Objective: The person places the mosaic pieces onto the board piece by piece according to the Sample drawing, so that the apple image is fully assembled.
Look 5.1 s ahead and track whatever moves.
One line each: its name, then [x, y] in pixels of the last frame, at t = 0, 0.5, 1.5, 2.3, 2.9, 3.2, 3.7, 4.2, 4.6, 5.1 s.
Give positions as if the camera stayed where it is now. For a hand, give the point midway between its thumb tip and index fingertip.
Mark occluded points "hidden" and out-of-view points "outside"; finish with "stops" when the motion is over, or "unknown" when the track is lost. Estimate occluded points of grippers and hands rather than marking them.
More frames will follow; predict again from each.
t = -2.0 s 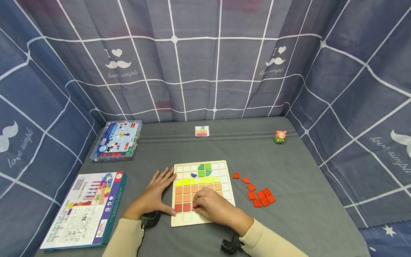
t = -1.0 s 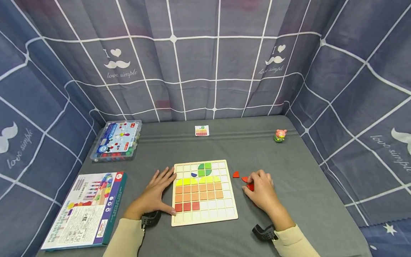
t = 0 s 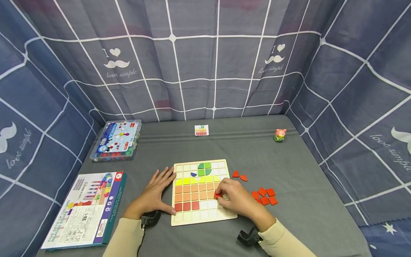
red square tile: [218, 195] [203, 204] stops
red square tile: [255, 194] [255, 194] [255, 194] [211, 205] stops
red square tile: [258, 201] [258, 201] [258, 201] [258, 201] [260, 203] [261, 203] [242, 201] [220, 204] stops
right hand: [217, 199] [204, 209] [251, 199] [208, 208] [234, 203] [256, 209] [239, 206] [215, 208] [216, 208] [235, 189]

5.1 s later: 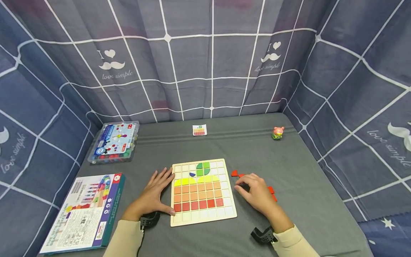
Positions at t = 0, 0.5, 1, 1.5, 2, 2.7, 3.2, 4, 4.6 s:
red quarter-circle tile: [234, 173] [233, 174] [224, 178] [193, 198] [177, 215] stops
right hand: [233, 189] [231, 176] [222, 180] [189, 203] [172, 220] [171, 220] [183, 208] [254, 185] [259, 191]

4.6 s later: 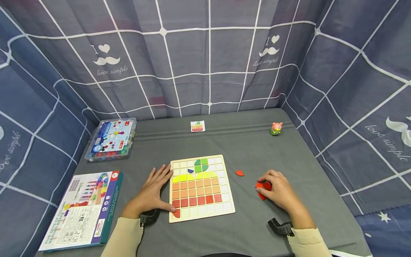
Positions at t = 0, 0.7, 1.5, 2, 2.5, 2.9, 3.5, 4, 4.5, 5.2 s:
red square tile: [259, 186] [210, 196] [184, 212] stops
red square tile: [267, 186] [267, 186] [267, 186] [266, 185] [261, 181] [219, 190] [192, 211] stops
red square tile: [262, 196] [262, 196] [262, 196] [262, 196] [262, 196] [262, 196] [262, 196] [262, 196] [264, 197] [207, 206]
right hand: [257, 188] [207, 199] [184, 216] [256, 185] [260, 184] [217, 193] [191, 218] [214, 199] [259, 203] [204, 211]

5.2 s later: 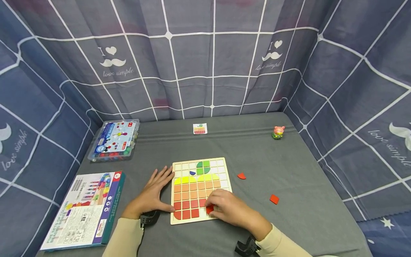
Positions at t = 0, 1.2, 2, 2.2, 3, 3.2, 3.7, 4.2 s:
red square tile: [274, 199] [274, 199] [213, 209] stops
red quarter-circle tile: [241, 176] [241, 176] [241, 176] [241, 176] [241, 175] [241, 176] [229, 187] [219, 208]
right hand: [206, 213] [266, 199] [214, 215] [210, 216] [240, 178] [240, 179] [229, 188] [218, 206]

